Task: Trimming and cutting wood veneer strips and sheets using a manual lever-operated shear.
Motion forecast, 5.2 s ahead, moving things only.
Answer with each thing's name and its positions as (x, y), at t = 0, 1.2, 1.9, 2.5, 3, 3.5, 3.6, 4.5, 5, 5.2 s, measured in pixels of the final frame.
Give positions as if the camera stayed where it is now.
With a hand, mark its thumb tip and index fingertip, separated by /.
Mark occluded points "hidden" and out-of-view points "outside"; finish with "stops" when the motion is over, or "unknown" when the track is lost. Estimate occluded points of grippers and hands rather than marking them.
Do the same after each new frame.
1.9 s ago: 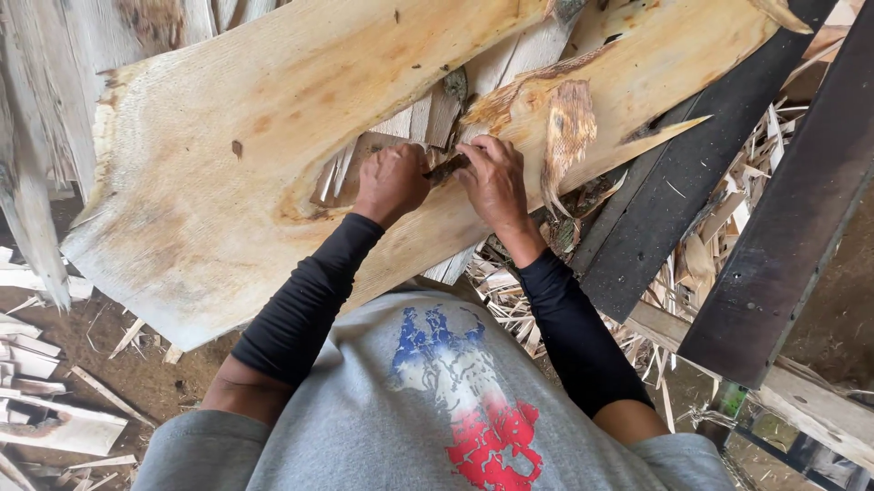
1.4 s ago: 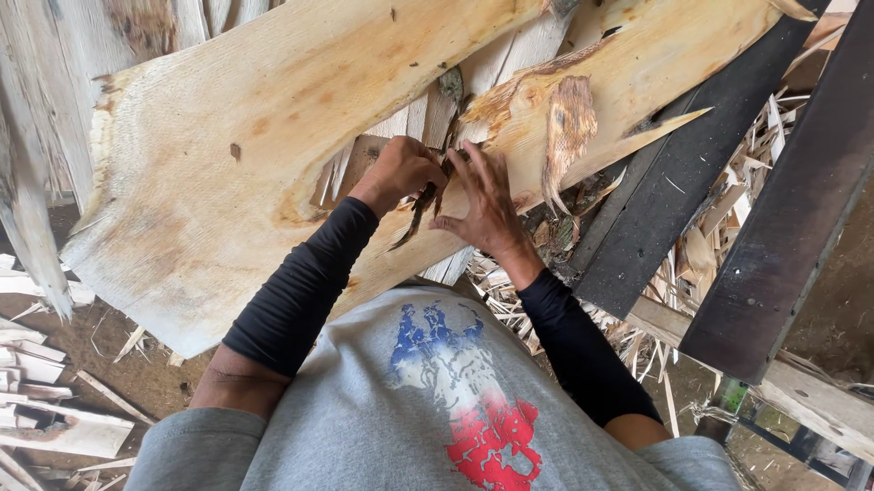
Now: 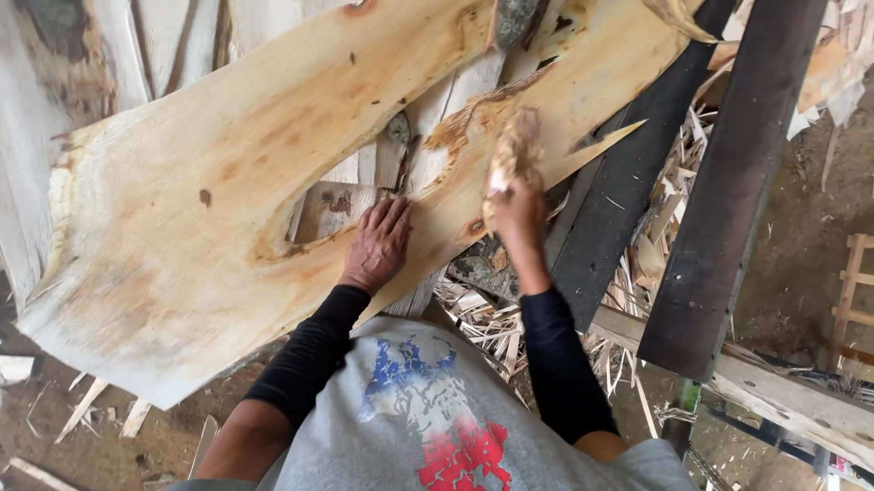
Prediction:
large yellowish veneer sheet with a hole: (287, 170) (287, 170) (287, 170) (287, 170) (287, 170) (287, 170) (227, 172) (362, 280) (512, 314) (536, 312)
rough brown pointed wood scrap: (511, 157) (500, 27) outside hidden hidden hidden hidden hidden hidden hidden
jagged veneer scrap with grey bark: (676, 18) outside outside hidden hidden hidden hidden hidden hidden hidden
left hand: (409, 230)/(410, 203) (385, 236)/(386, 209) (379, 236)/(381, 207) (383, 227)/(382, 200) (398, 226)/(399, 201) (282, 241)/(249, 205) (197, 263)/(119, 241) (257, 337)/(276, 332) (377, 362)/(389, 349) (378, 368)/(406, 354)
right hand: (496, 189)/(501, 193) outside outside unknown

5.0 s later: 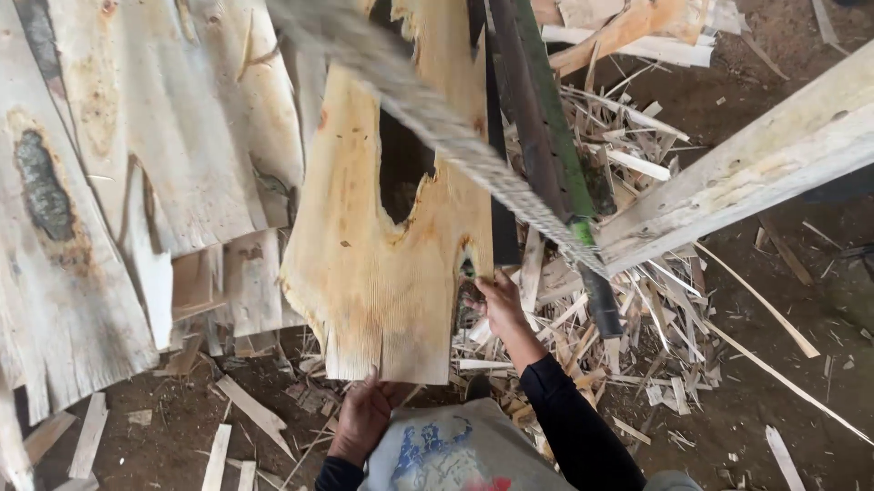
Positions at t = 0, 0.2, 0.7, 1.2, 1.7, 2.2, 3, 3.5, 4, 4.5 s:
large yellowish veneer sheet with a hole: (382, 232) (385, 230) (393, 219) (400, 212) (402, 201) (395, 169) (369, 156) (378, 163) (405, 212) (408, 210)
green shear lever with blade: (544, 136) (544, 136) (544, 136) (556, 141) (560, 143) (551, 144) (561, 128) (559, 137) (548, 158) (538, 157)
left hand: (375, 369)/(388, 359) (371, 367)/(402, 355) (365, 359)/(381, 351) (412, 345)/(408, 334) (380, 332)/(384, 323) (409, 322)/(413, 313) (397, 322)/(401, 322) (405, 314)/(405, 313) (416, 326)/(432, 313) (419, 310)/(424, 305)
right hand: (477, 274)/(477, 274) (490, 291)/(486, 290) (522, 303)/(517, 305) (601, 302)/(593, 271) (580, 314)/(594, 275) (561, 317)/(591, 272) (567, 311)/(599, 267) (565, 307)/(586, 267) (579, 320)/(585, 277) (561, 326)/(559, 312)

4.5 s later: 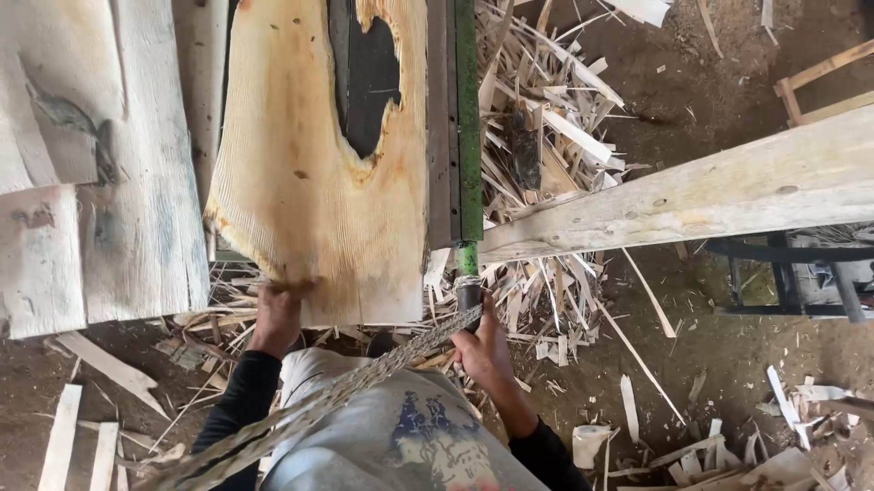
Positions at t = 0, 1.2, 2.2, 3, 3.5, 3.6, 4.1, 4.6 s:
large yellowish veneer sheet with a hole: (321, 157) (320, 141) (369, 196) (321, 160) (328, 122) (332, 107) (323, 113) (332, 114)
green shear lever with blade: (460, 136) (483, 108) (483, 108) (478, 102) (492, 104) (494, 90) (503, 87) (510, 88)
pale triangular veneer offcut: hidden (473, 166) (299, 22) outside stops
left hand: (311, 285)/(320, 278) (289, 304)/(295, 299) (307, 310)/(311, 297) (304, 342)/(312, 338) (297, 325)/(321, 309) (295, 316)/(313, 301) (306, 306)/(304, 301) (325, 316)/(325, 322)
right hand: (461, 324)/(461, 310) (457, 264)/(454, 273) (391, 146)/(385, 142) (452, 319)/(464, 289) (456, 323)/(478, 283) (457, 324)/(479, 281) (449, 332)/(472, 303) (466, 330)/(485, 284)

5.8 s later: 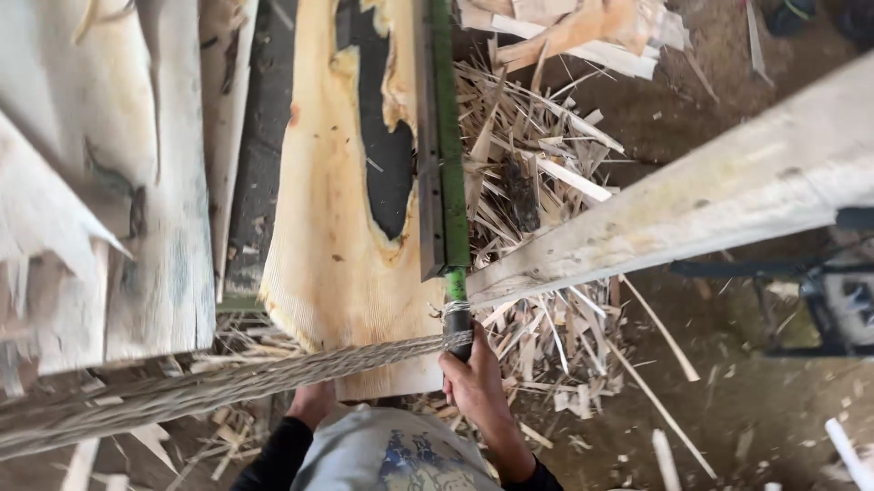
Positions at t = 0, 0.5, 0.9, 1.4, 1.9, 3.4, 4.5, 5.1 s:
large yellowish veneer sheet with a hole: (339, 205) (346, 183) (357, 157) (356, 133) (367, 141) (347, 163) (356, 176) (363, 211)
green shear lever with blade: (444, 157) (440, 154) (459, 171) (466, 166) (471, 180) (458, 157) (462, 181) (460, 171)
left hand: (335, 372)/(338, 352) (351, 333)/(352, 320) (359, 276)/(364, 268) (352, 268)/(349, 259) (364, 268)/(358, 268) (297, 260)/(329, 267) (324, 249)/(319, 242) (316, 349)/(321, 334)

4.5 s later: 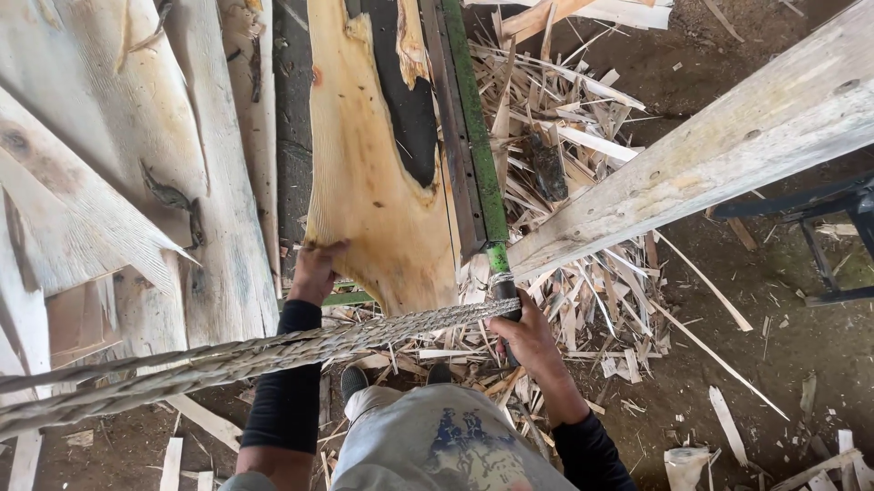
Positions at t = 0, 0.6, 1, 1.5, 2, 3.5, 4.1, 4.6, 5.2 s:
large yellowish veneer sheet with a hole: (362, 164) (372, 199) (379, 210) (383, 206) (380, 202) (401, 238) (402, 198) (397, 197) (392, 148)
green shear lever with blade: (471, 150) (471, 139) (475, 131) (477, 138) (480, 129) (441, 153) (470, 136) (474, 136) (470, 146)
left hand: (344, 242)/(338, 236) (351, 340)/(352, 325) (354, 350)/(357, 346) (350, 335)/(352, 324) (375, 347)/(372, 334) (394, 379)/(390, 369) (399, 309)/(397, 310) (396, 308)/(396, 300) (383, 212)/(374, 213)
right hand: (488, 321)/(502, 296) (492, 313)/(497, 291) (496, 318)/(500, 289) (493, 321)/(496, 299) (487, 326)/(502, 293) (475, 331)/(490, 310) (501, 321)/(504, 303) (506, 320)/(506, 307) (502, 331)/(503, 315)

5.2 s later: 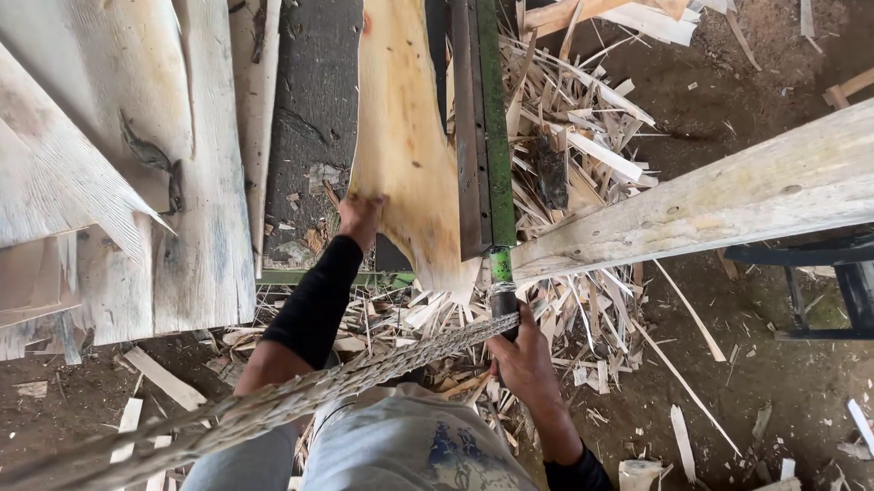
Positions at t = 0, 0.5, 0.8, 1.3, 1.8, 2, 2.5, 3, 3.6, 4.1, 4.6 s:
large yellowish veneer sheet with a hole: (403, 130) (403, 123) (401, 133) (399, 115) (386, 145) (385, 154) (369, 98) (392, 189) stops
green shear lever with blade: (488, 143) (474, 155) (481, 156) (471, 141) (482, 132) (481, 133) (484, 126) (493, 143) (498, 145) (505, 182) (511, 179)
left hand: (383, 196)/(374, 195) (384, 165)/(377, 160) (382, 167)/(375, 165) (380, 168)/(376, 164) (364, 234)/(361, 230) (362, 238)/(359, 245) (353, 236)/(349, 222) (455, 332)/(454, 313) (556, 447)/(533, 423) (526, 298)/(517, 293) (477, 317)/(472, 304)
right hand: (489, 339)/(493, 323) (477, 331)/(497, 306) (489, 326)/(501, 299) (467, 322)/(482, 307) (479, 316)/(493, 295) (480, 317)/(493, 296) (476, 321)/(486, 298) (506, 315)/(504, 284) (547, 139)/(552, 127) unknown

